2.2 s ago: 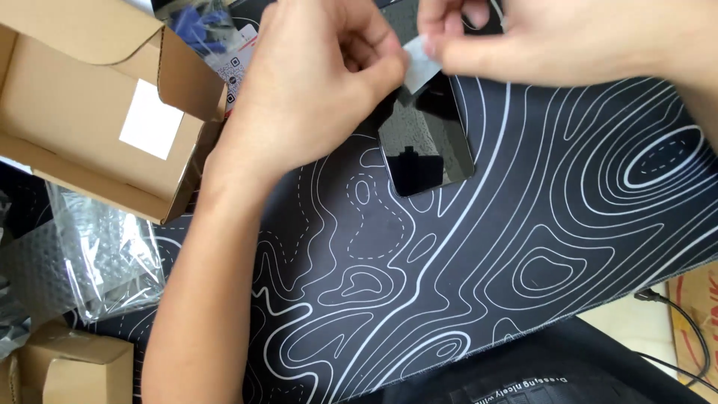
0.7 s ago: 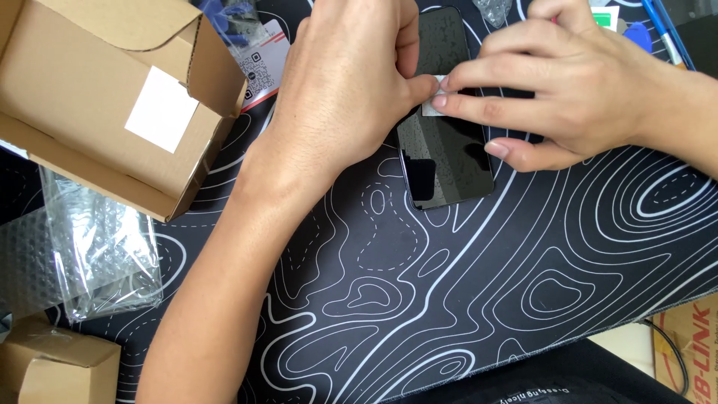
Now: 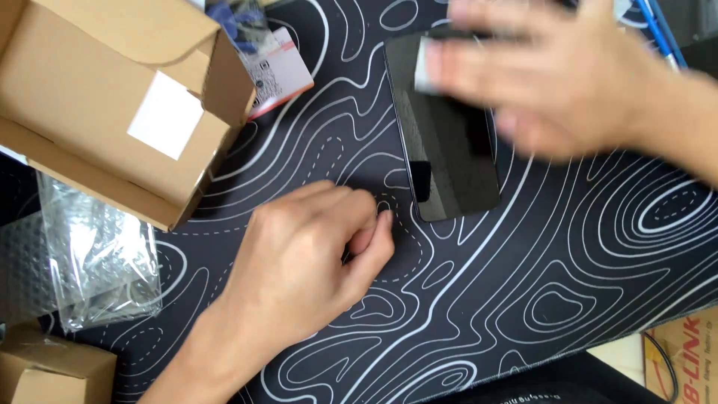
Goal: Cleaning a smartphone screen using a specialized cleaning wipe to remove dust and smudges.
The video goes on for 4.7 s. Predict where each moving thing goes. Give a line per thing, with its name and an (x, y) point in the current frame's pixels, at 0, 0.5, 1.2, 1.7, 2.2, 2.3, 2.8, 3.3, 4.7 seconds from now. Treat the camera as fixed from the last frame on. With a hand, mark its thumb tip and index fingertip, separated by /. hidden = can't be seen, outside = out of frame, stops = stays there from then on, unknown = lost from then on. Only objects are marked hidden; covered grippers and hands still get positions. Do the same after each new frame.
small white cleaning wipe: (427, 65) (430, 162) (447, 139) (432, 150) (421, 95) (415, 136) (419, 96) (436, 79) (464, 115)
left hand: (386, 214)/(343, 253) (378, 213)/(354, 244) (375, 211)/(352, 245) (376, 210)/(351, 246) (376, 212)/(355, 241) (376, 212)/(355, 241) (373, 212)/(353, 243) (374, 212)/(353, 244) (375, 214)/(349, 250)
right hand: (500, 128)/(428, 85) (509, 173)/(431, 152) (542, 172)/(462, 126) (501, 187)/(435, 147) (480, 149)/(419, 112) (482, 177)/(418, 154) (482, 133)/(425, 107) (502, 133)/(440, 98) (527, 150)/(463, 122)

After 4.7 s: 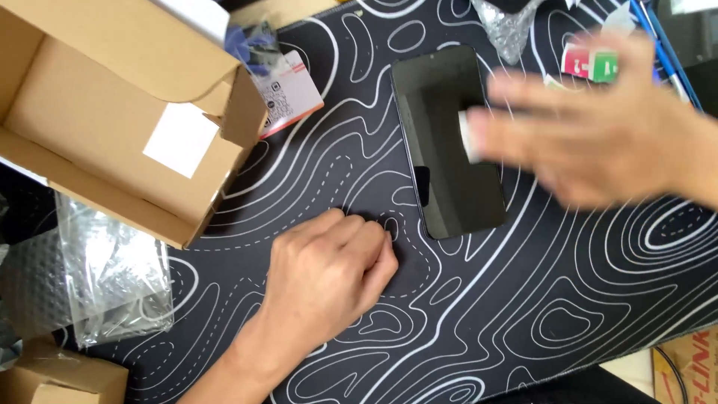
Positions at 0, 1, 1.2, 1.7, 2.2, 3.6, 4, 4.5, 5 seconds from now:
small white cleaning wipe: (470, 135) (463, 117) (461, 71) (446, 89) (431, 157) (401, 117) (424, 132) (451, 105) (417, 202)
black smartphone: (449, 143) (449, 143) (449, 143) (451, 157) (446, 163) stops
left hand: (383, 232)/(358, 268) (382, 233)/(359, 268) (382, 232)/(356, 269) (419, 264)/(361, 275) (439, 256)/(372, 265) (439, 254)/(375, 267) (439, 256)/(373, 263) (433, 252)/(368, 261) (433, 250)/(371, 255)
right hand: (532, 170)/(470, 142) (524, 146)/(465, 124) (523, 118)/(465, 86) (509, 142)/(450, 111) (519, 206)/(455, 164) (471, 158)/(409, 134) (492, 166)/(429, 139) (495, 158)/(451, 129) (480, 230)/(425, 201)

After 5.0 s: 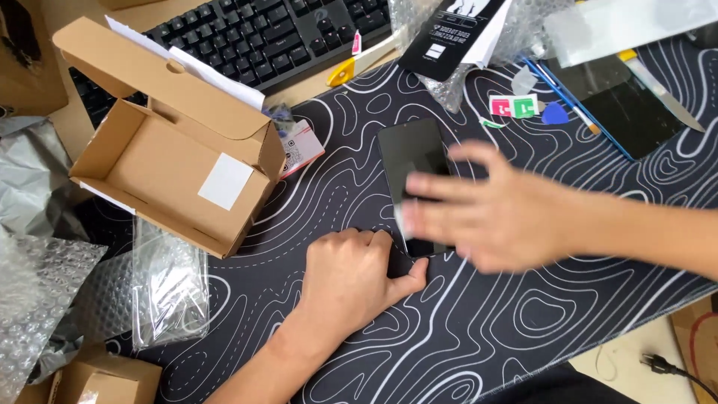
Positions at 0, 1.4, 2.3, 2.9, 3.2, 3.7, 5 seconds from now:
small white cleaning wipe: (403, 219) (398, 226) (431, 241) (425, 189) (429, 250) (441, 226) (429, 245)
left hand: (422, 260)/(372, 268) (420, 262)/(372, 269) (421, 262)/(371, 269) (418, 276)/(370, 274) (418, 277)/(369, 273) (419, 276)/(370, 275) (388, 205)/(399, 192)
right hand: (456, 238)/(407, 216) (458, 256)/(407, 236) (488, 273)/(426, 248) (483, 214)/(428, 196) (488, 259)/(433, 246) (501, 257)/(447, 235) (464, 240)/(431, 242)

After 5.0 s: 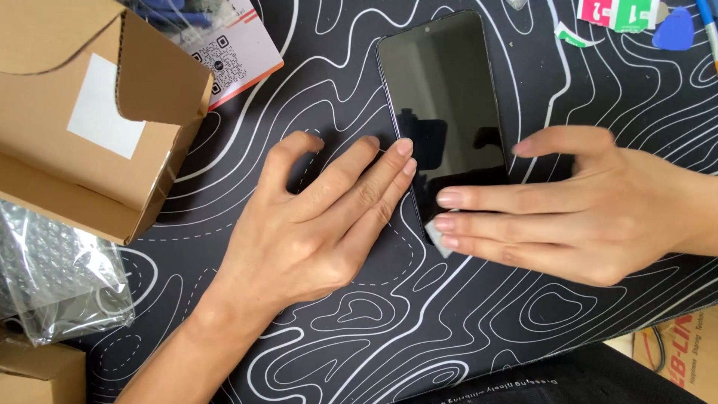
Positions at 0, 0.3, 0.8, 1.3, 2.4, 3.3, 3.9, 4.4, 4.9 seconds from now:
small white cleaning wipe: (440, 236) (431, 236) (441, 236) (468, 235) (492, 45) (465, 41) (444, 37) (390, 67) (397, 37)
black smartphone: (444, 121) (444, 121) (444, 121) (444, 121) (444, 121) (444, 121) (445, 150) (439, 153) (439, 153)
left hand: (388, 181)/(408, 160) (390, 181)/(411, 158) (392, 181)/(412, 159) (394, 190)/(413, 167) (363, 205)/(372, 185) (367, 207)/(375, 183) (361, 192)/(370, 185) stops
right hand: (490, 237)/(443, 232) (480, 237)/(435, 231) (495, 239)/(447, 233) (513, 237)/(471, 235) (522, 59)/(505, 45) unknown

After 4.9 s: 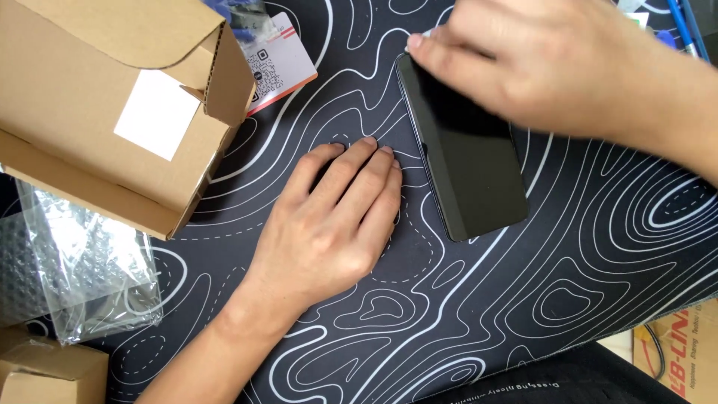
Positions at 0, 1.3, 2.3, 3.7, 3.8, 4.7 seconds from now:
small white cleaning wipe: (417, 42) (476, 122) (490, 88) (483, 161) (498, 187) (455, 209)
black smartphone: (461, 139) (465, 144) (467, 99) (475, 133) stops
left hand: (388, 180)/(395, 172) (388, 188)/(397, 171) (403, 9)/outside outside/(466, 39) outside/(466, 39) outside/(426, 57)
right hand: (433, 66)/(435, 53) (557, 174)/(477, 130) (557, 146)/(493, 91) (545, 214)/(483, 170) (569, 246)/(495, 198) (533, 254)/(466, 226)

